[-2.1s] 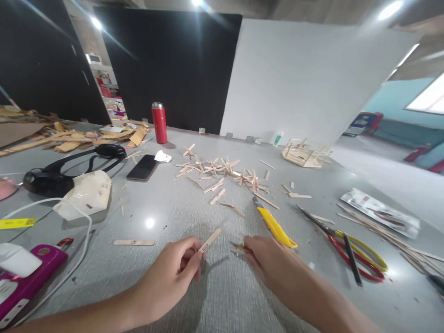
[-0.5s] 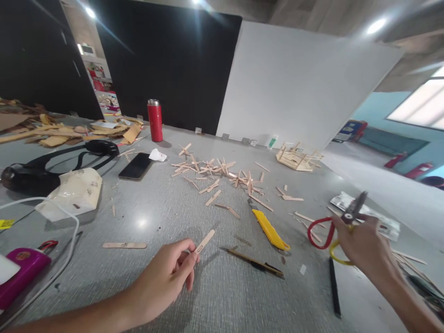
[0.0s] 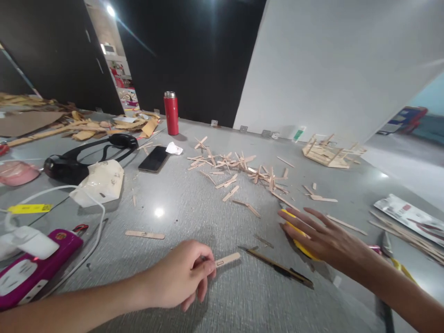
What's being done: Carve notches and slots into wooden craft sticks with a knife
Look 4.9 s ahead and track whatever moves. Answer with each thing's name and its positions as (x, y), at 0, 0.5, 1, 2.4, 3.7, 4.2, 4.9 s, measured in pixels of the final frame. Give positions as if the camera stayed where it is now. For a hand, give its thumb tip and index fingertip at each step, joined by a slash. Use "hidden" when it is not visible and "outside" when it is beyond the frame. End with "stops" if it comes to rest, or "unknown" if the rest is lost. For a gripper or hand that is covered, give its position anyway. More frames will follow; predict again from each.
yellow utility knife: (298, 238) (276, 232) (270, 227) (271, 233) (285, 236) (267, 241) (267, 244)
left hand: (218, 263)/(212, 281) (219, 261)/(212, 287) (219, 256)/(217, 280) (222, 257)/(218, 279) (216, 300)/(219, 264) (222, 310)/(232, 265) (226, 306)/(233, 263)
right hand: (306, 231)/(287, 229) (257, 207)/(266, 238) (251, 204)/(260, 231) (246, 214)/(253, 244) (268, 210)/(268, 243) (253, 218)/(252, 247) (252, 220)/(253, 249)

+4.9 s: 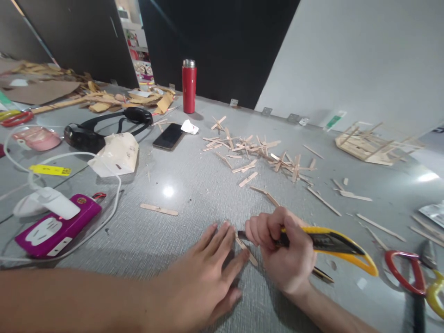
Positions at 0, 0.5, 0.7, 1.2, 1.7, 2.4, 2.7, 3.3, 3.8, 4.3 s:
yellow utility knife: (312, 241) (315, 253) (316, 257) (316, 260) (310, 235) (302, 225) (300, 226) (290, 230) (283, 243) (279, 235)
left hand: (241, 291)/(250, 251) (241, 291)/(249, 248) (236, 285)/(245, 246) (233, 276)/(236, 243) (225, 283)/(252, 260) (220, 281)/(249, 258) (219, 275)/(248, 258) (217, 275)/(247, 259) (221, 283)/(249, 256) (221, 284)/(248, 256)
right hand: (284, 211)/(281, 242) (285, 220)/(284, 252) (280, 223)/(283, 256) (280, 219)/(281, 258) (277, 208)/(282, 240) (322, 212)/(349, 194) (308, 209)/(309, 204) (285, 222)/(284, 220) (280, 256)/(289, 258) (271, 238)/(282, 241)

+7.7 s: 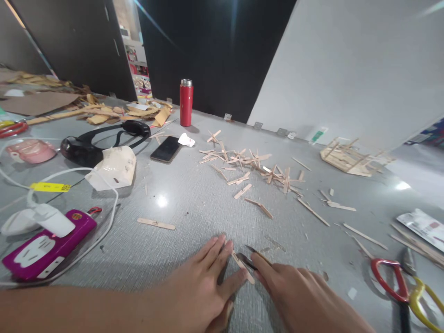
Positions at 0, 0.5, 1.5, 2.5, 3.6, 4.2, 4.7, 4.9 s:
wooden craft stick: (241, 265) (241, 264) (242, 269) (242, 269) (326, 317) (313, 283) (317, 297) (306, 287)
yellow utility knife: (273, 277) (276, 272) (282, 265) (279, 250) outside (393, 328) outside (367, 315)
left hand: (231, 302)/(244, 268) (227, 304)/(246, 270) (221, 297)/(248, 275) (222, 299)/(245, 275) outside outside outside (327, 326)/outside

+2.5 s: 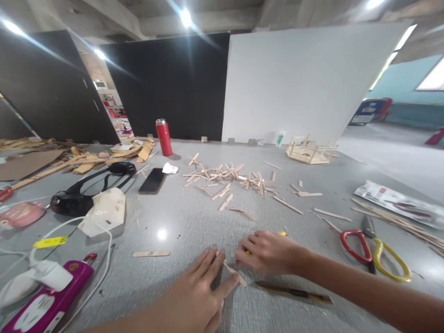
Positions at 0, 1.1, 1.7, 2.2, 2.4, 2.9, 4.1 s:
wooden craft stick: (234, 272) (257, 270) (255, 253) (261, 263) (256, 260) (257, 251) (245, 279)
yellow utility knife: (264, 246) (312, 255) (296, 265) (299, 272) (290, 265) (285, 221) hidden
left hand: (221, 306)/(237, 277) (262, 290)/(258, 301) (270, 280)/(263, 300) (272, 291)/(265, 311) (269, 281)/(264, 305) (265, 265)/(261, 285) (232, 262)/(226, 292)
right hand: (244, 264)/(237, 252) (274, 245)/(267, 263) (256, 259)/(259, 275) (264, 263)/(274, 297) (264, 262)/(270, 289) (274, 216)/(288, 233) unknown

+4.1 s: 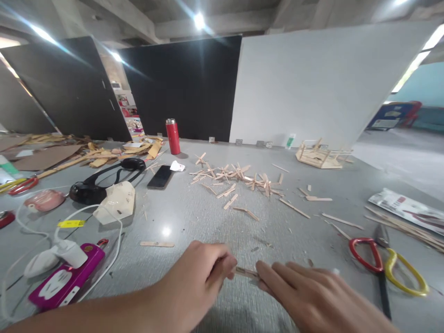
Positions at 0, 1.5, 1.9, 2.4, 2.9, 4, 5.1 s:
wooden craft stick: (246, 272) (226, 271) (224, 270) (226, 269) (226, 267) (223, 267) (221, 268)
yellow utility knife: hidden (282, 301) (287, 303) (290, 309) (291, 292) (296, 292) (298, 289)
left hand: (234, 254)/(227, 282) (222, 261)/(212, 283) (222, 262)/(210, 281) (222, 260)/(212, 281) (220, 265)/(208, 283) (218, 265)/(206, 284) (218, 266)/(204, 284)

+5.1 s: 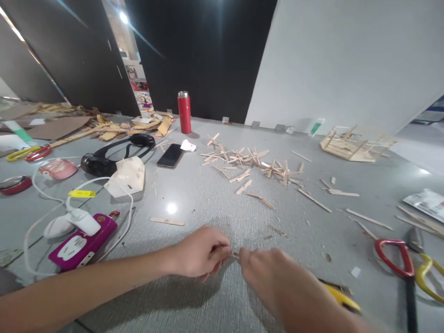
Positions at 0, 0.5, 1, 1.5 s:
wooden craft stick: (235, 254) (241, 236) (257, 251) (264, 266)
yellow utility knife: (318, 286) (286, 271) (310, 267) (344, 261)
left hand: (232, 252)/(217, 268) (229, 242)/(227, 259) (244, 259)/(254, 256) (247, 263)/(246, 275)
right hand: (262, 266)/(258, 280) (257, 257)/(252, 261) unknown

